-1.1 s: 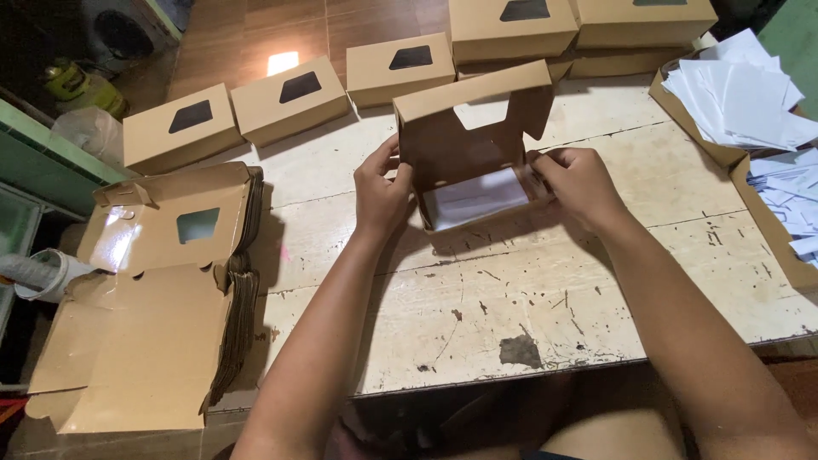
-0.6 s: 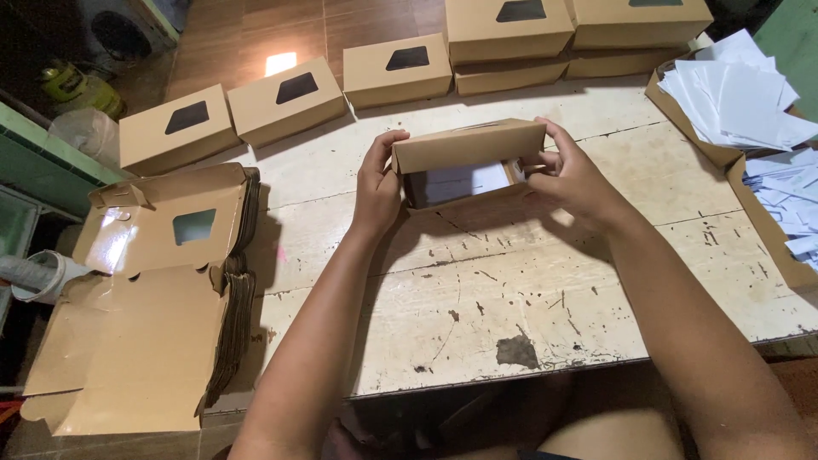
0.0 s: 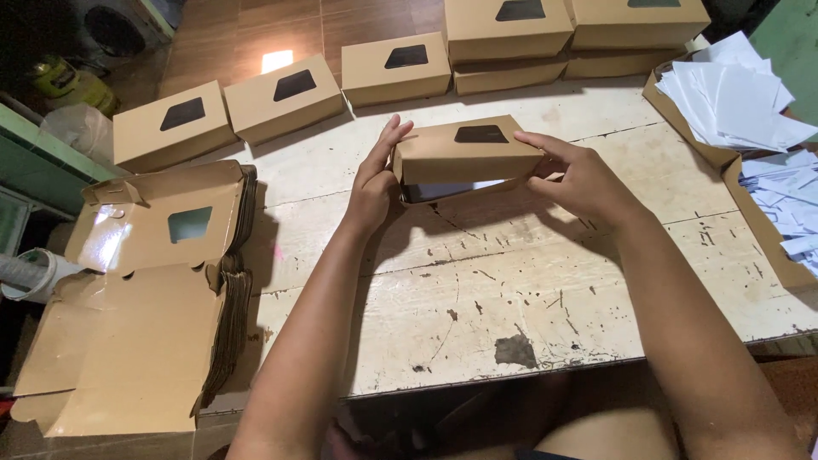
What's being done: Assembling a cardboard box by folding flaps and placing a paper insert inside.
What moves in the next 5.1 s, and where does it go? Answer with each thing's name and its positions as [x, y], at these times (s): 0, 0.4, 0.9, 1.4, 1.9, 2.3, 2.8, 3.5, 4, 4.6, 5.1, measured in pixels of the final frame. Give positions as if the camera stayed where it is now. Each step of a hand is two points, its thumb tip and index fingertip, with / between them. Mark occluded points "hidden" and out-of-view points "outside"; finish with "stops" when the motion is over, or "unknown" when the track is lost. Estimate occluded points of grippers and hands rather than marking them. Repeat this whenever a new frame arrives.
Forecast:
brown cardboard box with window: [465, 158] [467, 158] [471, 155] [478, 164] [503, 149] [504, 151] [507, 152] [509, 152] [496, 166] [468, 173] [472, 178]
left hand: [389, 179]/[411, 123] [392, 187]/[416, 141] [410, 202]/[428, 135] [426, 211]/[446, 151] [442, 182]/[438, 174] [443, 188]/[447, 185] [442, 194]/[443, 189] [443, 192]/[444, 191] [446, 180]/[421, 150] [436, 176]/[422, 136] [422, 176]/[421, 152]
right hand: [538, 185]/[519, 134] [532, 194]/[516, 144] [530, 194]/[518, 138] [497, 206]/[485, 149] [485, 188]/[486, 144] [479, 195]/[479, 149] [464, 199]/[475, 152] [463, 197]/[474, 152] [511, 162]/[523, 126] [494, 174]/[505, 129] [484, 187]/[490, 135]

